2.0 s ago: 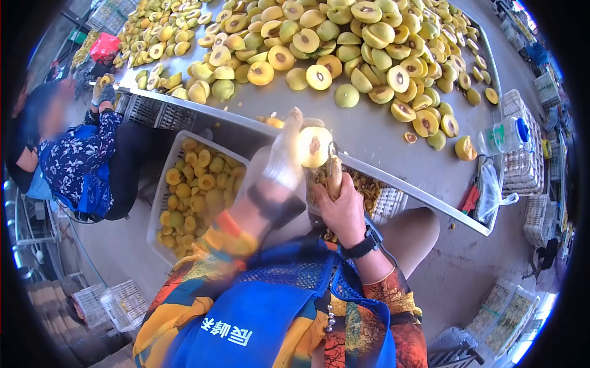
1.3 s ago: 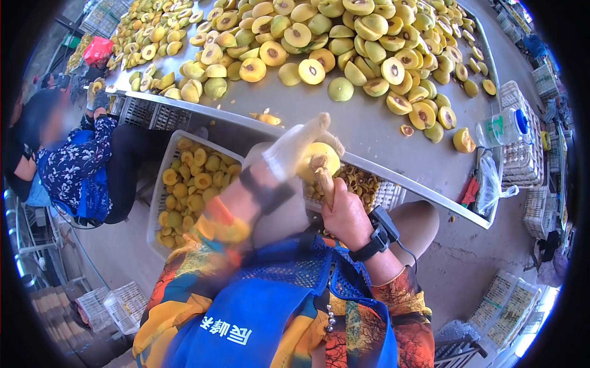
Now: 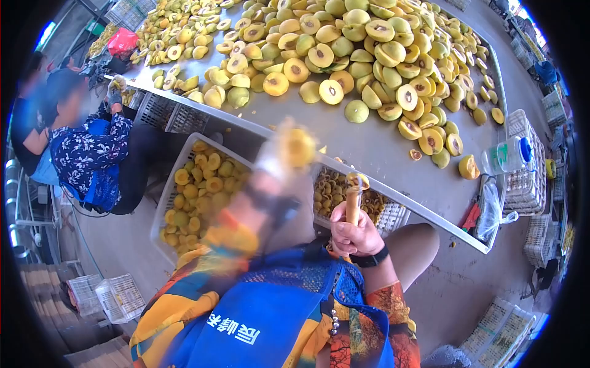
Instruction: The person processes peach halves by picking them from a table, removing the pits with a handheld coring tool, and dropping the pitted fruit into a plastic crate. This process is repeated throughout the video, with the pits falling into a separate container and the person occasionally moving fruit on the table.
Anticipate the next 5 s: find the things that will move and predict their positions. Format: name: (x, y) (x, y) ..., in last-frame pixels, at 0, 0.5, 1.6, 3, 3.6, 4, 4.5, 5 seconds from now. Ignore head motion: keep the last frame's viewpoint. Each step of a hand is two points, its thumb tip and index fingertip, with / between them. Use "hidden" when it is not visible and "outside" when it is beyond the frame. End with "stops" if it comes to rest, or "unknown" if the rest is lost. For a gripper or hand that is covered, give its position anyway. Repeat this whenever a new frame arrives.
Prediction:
wooden-handled coring tool: (353, 201) (339, 195) (367, 179) (347, 194) (341, 194) (336, 189) (333, 193) (335, 195)
yellow peach half: (311, 92) hidden (334, 169) (354, 174) (350, 171) (338, 167) (344, 171) (343, 175)
left hand: (287, 121)/(304, 133) (319, 101)/(320, 80) (331, 132)/(347, 154) (357, 155)/(364, 160) (356, 140)/(360, 161) (339, 141)/(344, 148) (347, 149)/(352, 156) (346, 149)/(353, 160)
right hand: (334, 227)/(331, 219) (329, 209)/(335, 199) (346, 184)/(361, 175) (340, 209)/(349, 205) (333, 207)/(340, 201) (324, 199)/(327, 197) (323, 205)/(325, 200) (321, 216)/(321, 207)

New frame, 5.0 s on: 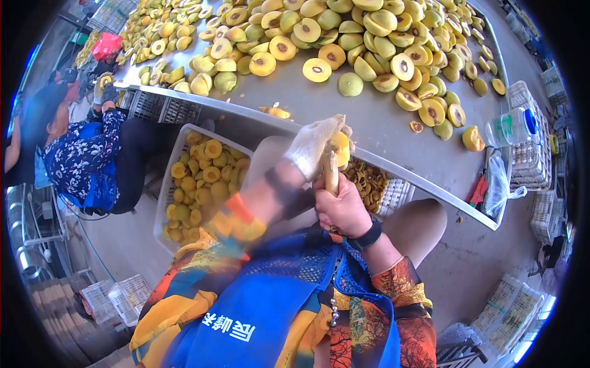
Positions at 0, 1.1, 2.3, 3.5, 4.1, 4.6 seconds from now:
wooden-handled coring tool: (331, 171) (328, 193) (347, 156) (333, 173) (331, 172) (341, 177)
yellow peach half: (317, 70) (317, 70) (329, 141) (338, 145) (337, 147) (290, 124)
left hand: (339, 121)/(348, 132) (243, 121)/(237, 118) (318, 116)/(332, 123) (338, 121)/(343, 127) (336, 114)/(339, 126) (276, 96)/(292, 108)
right hand: (318, 195)/(318, 185) (325, 206)/(329, 197) (329, 168)/(347, 157) (321, 190)/(322, 188) (318, 195)/(318, 187) (322, 203)/(321, 194)

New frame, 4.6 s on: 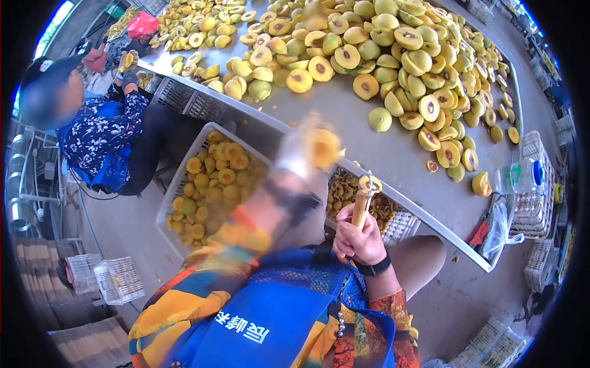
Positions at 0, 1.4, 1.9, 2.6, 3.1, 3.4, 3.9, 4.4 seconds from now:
wooden-handled coring tool: (361, 205) (395, 171) (366, 188) (362, 193) (357, 198) (350, 199) (349, 199) (342, 198)
yellow peach half: (299, 81) (371, 170) (365, 169) (361, 177) (372, 179) (361, 178) (357, 176) (349, 176)
left hand: (314, 118)/(327, 132) (357, 144)/(372, 146) (353, 146)/(361, 146) (382, 159)/(379, 163) (377, 160)/(376, 163) (375, 151)/(373, 168) (363, 146)/(364, 159) (347, 148)/(354, 152)
right hand: (340, 227)/(341, 218) (374, 175)/(377, 165) (354, 201)/(365, 199) (356, 204)/(361, 198) (340, 208)/(343, 208) (343, 207)/(350, 203) (341, 205)/(348, 201) (326, 213)/(328, 209)

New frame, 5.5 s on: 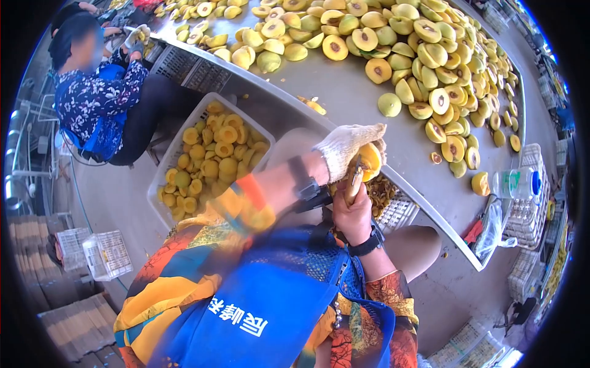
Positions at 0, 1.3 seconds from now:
wooden-handled coring tool: (354, 183) (354, 195)
left hand: (381, 128)/(380, 142) (240, 113)/(229, 112)
right hand: (343, 188)/(344, 186) (345, 204)/(354, 199)

